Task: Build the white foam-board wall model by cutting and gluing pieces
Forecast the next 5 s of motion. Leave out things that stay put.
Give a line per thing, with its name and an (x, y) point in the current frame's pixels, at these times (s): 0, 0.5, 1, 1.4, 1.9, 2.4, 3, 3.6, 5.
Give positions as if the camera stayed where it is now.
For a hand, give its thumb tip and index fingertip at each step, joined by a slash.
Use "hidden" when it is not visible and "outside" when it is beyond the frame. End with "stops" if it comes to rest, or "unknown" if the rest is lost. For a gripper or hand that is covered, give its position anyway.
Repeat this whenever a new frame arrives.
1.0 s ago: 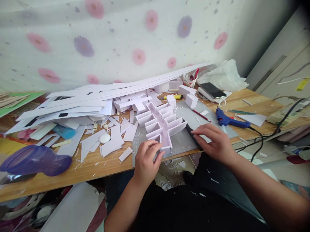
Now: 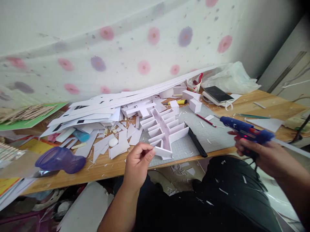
blue hot glue gun: (248, 131) (208, 159) (202, 160) (204, 151) (186, 143) (177, 140) (179, 141) (212, 145) (209, 164)
small white foam-board rectangle: (163, 153) (167, 158) (163, 159) (158, 151) (198, 183) (185, 179) (187, 182) (170, 167) (162, 162)
left hand: (153, 150)/(153, 152) (158, 158)/(159, 161) (156, 158)/(159, 159) (151, 157)/(152, 159) (189, 181)/(189, 181) (181, 178)/(181, 179) (184, 178)/(183, 178) (165, 168)/(166, 170) (154, 164)/(156, 164)
right hand: (239, 137)/(230, 134) (203, 173)/(196, 163) (196, 172)/(191, 160) (198, 163)/(194, 164) (187, 151)/(177, 152) (202, 156)/(192, 147) (216, 147)/(213, 145) (204, 161)/(197, 155) (199, 176)/(199, 168)

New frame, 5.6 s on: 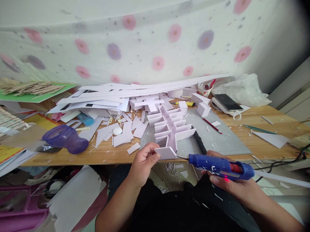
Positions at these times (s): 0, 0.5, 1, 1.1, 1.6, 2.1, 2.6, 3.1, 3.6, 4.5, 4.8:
blue hot glue gun: (221, 168) (212, 172) (207, 170) (208, 169) (213, 166) (212, 163) (229, 167) (222, 169) (217, 171) (213, 175) (219, 171)
small white foam-board rectangle: (166, 153) (169, 150) (169, 148) (169, 148) (168, 149) (166, 149) (170, 147) stops
left hand: (159, 153)/(160, 154) (159, 154)/(162, 155) (158, 154)/(161, 154) (158, 153)/(161, 154) (157, 153)/(161, 153) (156, 153)/(159, 154) (162, 152)/(160, 155) (166, 151)/(163, 155) stops
right hand: (210, 181)/(209, 173) (199, 177)/(204, 179) (196, 172)/(201, 177) (197, 172)/(203, 177) (201, 169)/(208, 175) (201, 166)/(209, 173) (209, 169)/(207, 167) (204, 170)/(202, 167) (201, 170)/(199, 170) (201, 173)/(201, 175) (203, 170)/(204, 171)

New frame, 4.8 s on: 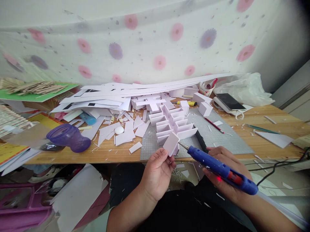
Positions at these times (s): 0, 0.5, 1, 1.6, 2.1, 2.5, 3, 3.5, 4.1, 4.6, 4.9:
blue hot glue gun: (222, 170) (225, 167) (218, 174) (216, 177) (222, 172) (225, 167) (231, 163) (242, 160) (243, 131) (241, 136) (241, 136)
small white foam-board rectangle: (171, 144) (172, 144) (171, 144) (170, 144) (172, 144) (171, 144) (173, 144) (171, 146) (155, 148) (167, 148) (175, 150)
left hand: (168, 150)/(165, 154) (168, 150)/(165, 154) (167, 151)/(165, 155) (167, 151)/(165, 155) (168, 150)/(165, 154) (168, 150)/(165, 153) (168, 151)/(165, 153) (167, 152)/(164, 153) (149, 150)/(145, 152) (155, 149)/(156, 150) (166, 150)/(168, 152)
right hand: (206, 168)/(207, 170) (208, 166)/(208, 166) (203, 173)/(204, 175) (204, 176)/(205, 176) (206, 169)/(207, 170) (207, 166)/(209, 167) (213, 166)/(217, 169) (223, 164)/(222, 162) (247, 138)/(242, 130) (238, 135)/(231, 130) (186, 155)/(180, 151)

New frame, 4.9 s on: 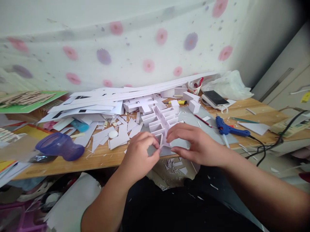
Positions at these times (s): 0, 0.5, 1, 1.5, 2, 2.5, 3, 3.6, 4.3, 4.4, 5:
left hand: (157, 148)/(158, 149) (153, 135)/(154, 137) (154, 143)/(160, 142) (154, 148)/(158, 147) (154, 149)/(159, 149) (156, 150)/(160, 149) stops
right hand: (173, 149)/(167, 147) (171, 135)/(172, 134) (171, 136)/(174, 137) (171, 142)/(168, 144) (171, 144)/(167, 146) (169, 145)/(165, 148) (167, 145)/(166, 146) (165, 146)/(166, 147) (165, 147)/(167, 147) (165, 147)/(167, 147) (164, 147)/(165, 146)

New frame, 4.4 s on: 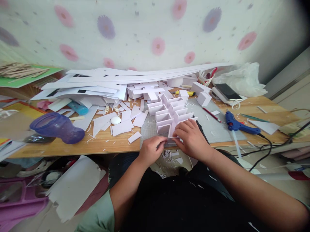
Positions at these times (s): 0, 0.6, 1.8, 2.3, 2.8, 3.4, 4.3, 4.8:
left hand: (164, 142)/(169, 140) (164, 142)/(169, 138) (168, 138)/(173, 137) (167, 140)/(173, 137) (167, 140)/(173, 137) (167, 140)/(173, 137) (168, 141)/(169, 139) (170, 141)/(168, 145)
right hand: (173, 137)/(176, 138) (173, 137)/(173, 137) (184, 139)/(180, 135) (184, 139)/(179, 134) (184, 139)/(179, 135) (185, 139)/(180, 135) (185, 140)/(180, 136) (183, 143)/(180, 142)

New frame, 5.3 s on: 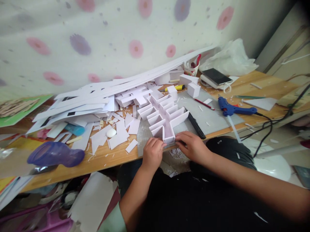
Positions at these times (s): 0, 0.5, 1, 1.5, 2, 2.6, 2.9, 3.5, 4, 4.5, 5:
white foam-board wall model: (163, 115) (163, 114) (163, 113) (159, 119) (166, 122) (169, 116) (165, 117) stops
small white foam-board rectangle: (169, 140) (168, 140) (164, 142) (147, 150) (139, 148) (138, 127) stops
small white foam-board rectangle: (132, 145) (132, 145) (132, 145) (132, 145) (132, 145) (132, 145) (132, 145) (132, 145) (142, 147) (165, 138) (166, 140)
left hand: (165, 143)/(165, 147) (169, 145)/(163, 148) (169, 141)/(156, 130) (153, 148)/(143, 141) (145, 151)/(138, 140) (141, 132)/(140, 121) (126, 130)/(123, 122) (125, 148)/(125, 145) (142, 149)/(138, 145) (157, 138)/(159, 136) (162, 141)/(164, 137)
right hand: (178, 142)/(174, 143) (177, 145)/(173, 144) (188, 138)/(184, 136) (201, 126)/(199, 129) (199, 126)/(198, 119) (201, 123)/(199, 117) (201, 124)/(200, 117) (199, 125)/(200, 119) (199, 131)/(198, 123) (171, 130)/(168, 132) (171, 135)/(168, 138)

